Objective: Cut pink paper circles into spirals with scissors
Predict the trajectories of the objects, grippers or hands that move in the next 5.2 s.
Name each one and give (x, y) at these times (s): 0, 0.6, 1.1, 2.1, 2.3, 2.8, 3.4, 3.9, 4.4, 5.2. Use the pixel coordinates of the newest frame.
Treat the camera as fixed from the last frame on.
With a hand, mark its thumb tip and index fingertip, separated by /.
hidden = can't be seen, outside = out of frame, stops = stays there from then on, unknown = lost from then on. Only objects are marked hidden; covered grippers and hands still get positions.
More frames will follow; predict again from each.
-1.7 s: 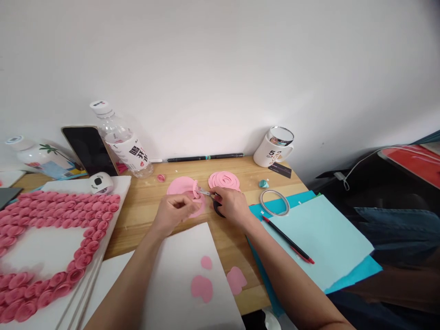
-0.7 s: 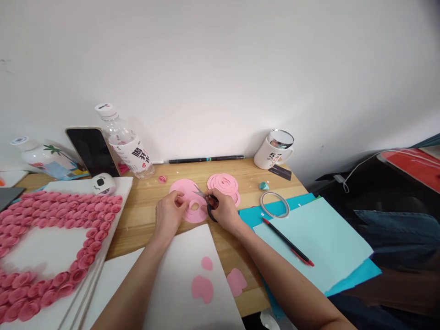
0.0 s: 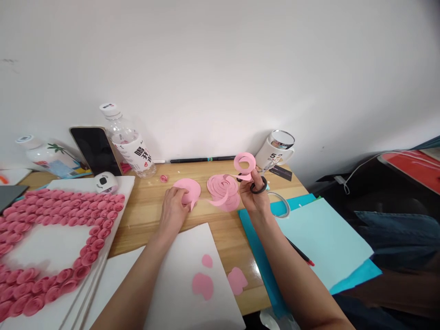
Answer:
black-handled scissors: (253, 182) (255, 179) (258, 178) (241, 179) (242, 181) (239, 182) (227, 187) (224, 190) (211, 202) (205, 206)
pink paper spiral: (237, 180) (245, 178) (233, 177) (226, 189) stops
pink paper circle: (186, 191) (186, 191) (186, 191) (186, 191) (185, 189) (185, 190) (181, 185) (203, 187) (178, 175) (172, 177)
left hand: (191, 202)/(190, 194) (192, 201)/(189, 196) (187, 197)/(189, 198) (187, 197)/(187, 201) (188, 200)/(188, 202) (187, 197)/(189, 200) (179, 193)/(179, 195) (203, 197)/(197, 199) (188, 186)/(183, 186) (186, 186)/(184, 187)
right hand: (252, 170)/(259, 170) (259, 168)/(264, 169) (248, 171)/(255, 171) (229, 180)/(237, 174) (232, 178)/(239, 173) (226, 181)/(232, 177) (216, 189)/(216, 185) (209, 196)/(214, 187) (201, 215)/(199, 200) (194, 223)/(194, 208)

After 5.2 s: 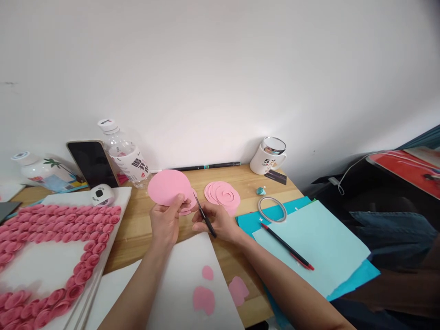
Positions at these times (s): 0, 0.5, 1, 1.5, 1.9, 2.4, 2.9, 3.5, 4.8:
pink paper circle: (169, 187) (182, 190) (180, 189) (184, 190) (183, 191) (184, 193) stops
left hand: (184, 196)/(181, 196) (193, 201)/(191, 199) (195, 200)/(190, 212) (196, 200)/(194, 214) (197, 202)/(196, 208) (197, 202)/(197, 205) (197, 202)/(196, 204) (199, 203)/(197, 205) (199, 204)/(197, 210)
right hand: (193, 232)/(193, 217) (193, 230)/(193, 211) (193, 232)/(195, 219) (196, 230)/(198, 217) (195, 228)/(198, 217) (193, 224)/(199, 218) stops

